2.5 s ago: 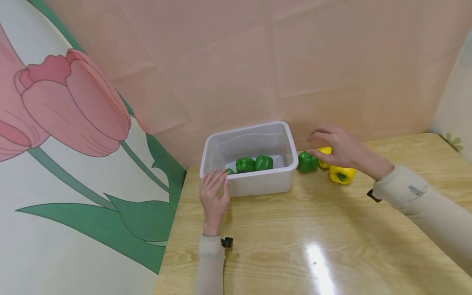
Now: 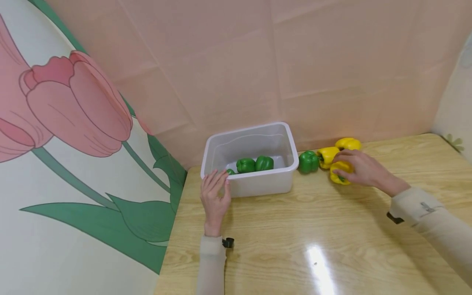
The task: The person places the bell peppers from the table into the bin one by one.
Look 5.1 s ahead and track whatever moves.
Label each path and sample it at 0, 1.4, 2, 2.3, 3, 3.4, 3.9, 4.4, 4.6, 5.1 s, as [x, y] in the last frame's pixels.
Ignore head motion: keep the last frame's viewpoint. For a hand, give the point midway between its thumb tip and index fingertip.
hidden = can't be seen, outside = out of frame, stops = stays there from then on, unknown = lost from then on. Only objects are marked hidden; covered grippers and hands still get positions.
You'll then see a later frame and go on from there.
yellow bell pepper: [341, 173] [341, 179] [341, 180] [342, 181] [341, 180] [341, 174] [339, 166] [338, 164] [337, 164] [332, 163]
right hand: [342, 169] [341, 175] [341, 176] [342, 178] [340, 176] [339, 171] [337, 166] [334, 165] [334, 164] [331, 162]

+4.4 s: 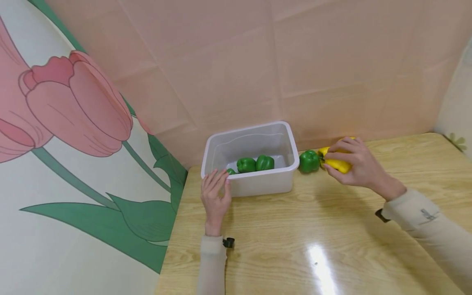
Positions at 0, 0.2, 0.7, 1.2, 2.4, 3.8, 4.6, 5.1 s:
yellow bell pepper: [339, 164] [338, 164] [333, 163] [328, 161] [309, 147] [285, 138] [270, 133] [258, 130]
right hand: [335, 164] [334, 164] [331, 162] [325, 160] [305, 146] [282, 139] [268, 134] [258, 133]

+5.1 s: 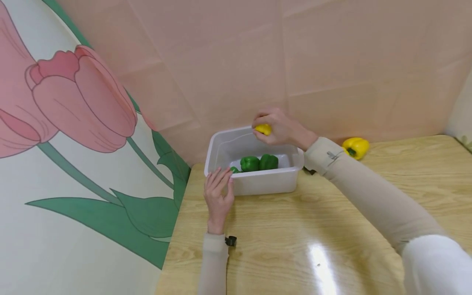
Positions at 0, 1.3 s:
yellow bell pepper: [263, 129] [275, 166]

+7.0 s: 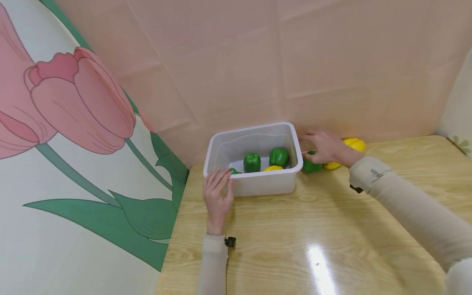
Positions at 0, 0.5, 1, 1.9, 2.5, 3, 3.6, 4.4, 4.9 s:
right hand: [311, 147] [311, 149] [310, 154] [310, 164] [311, 165] [311, 166] [313, 168] [311, 165] [311, 160]

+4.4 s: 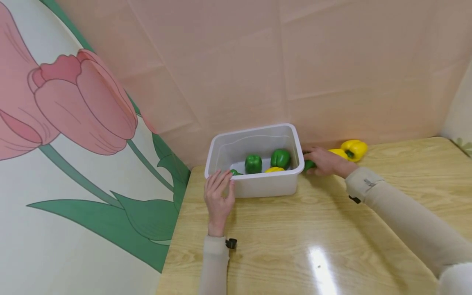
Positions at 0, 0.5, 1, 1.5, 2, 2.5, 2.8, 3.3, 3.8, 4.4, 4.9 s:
green bell pepper: [310, 163] [311, 158] [311, 155] [314, 152] [319, 149] [322, 147] [323, 144] [322, 139] [319, 136] [316, 135] [311, 135]
right hand: [312, 166] [313, 161] [314, 159] [318, 157] [322, 154] [324, 154] [325, 152] [324, 145] [320, 142] stops

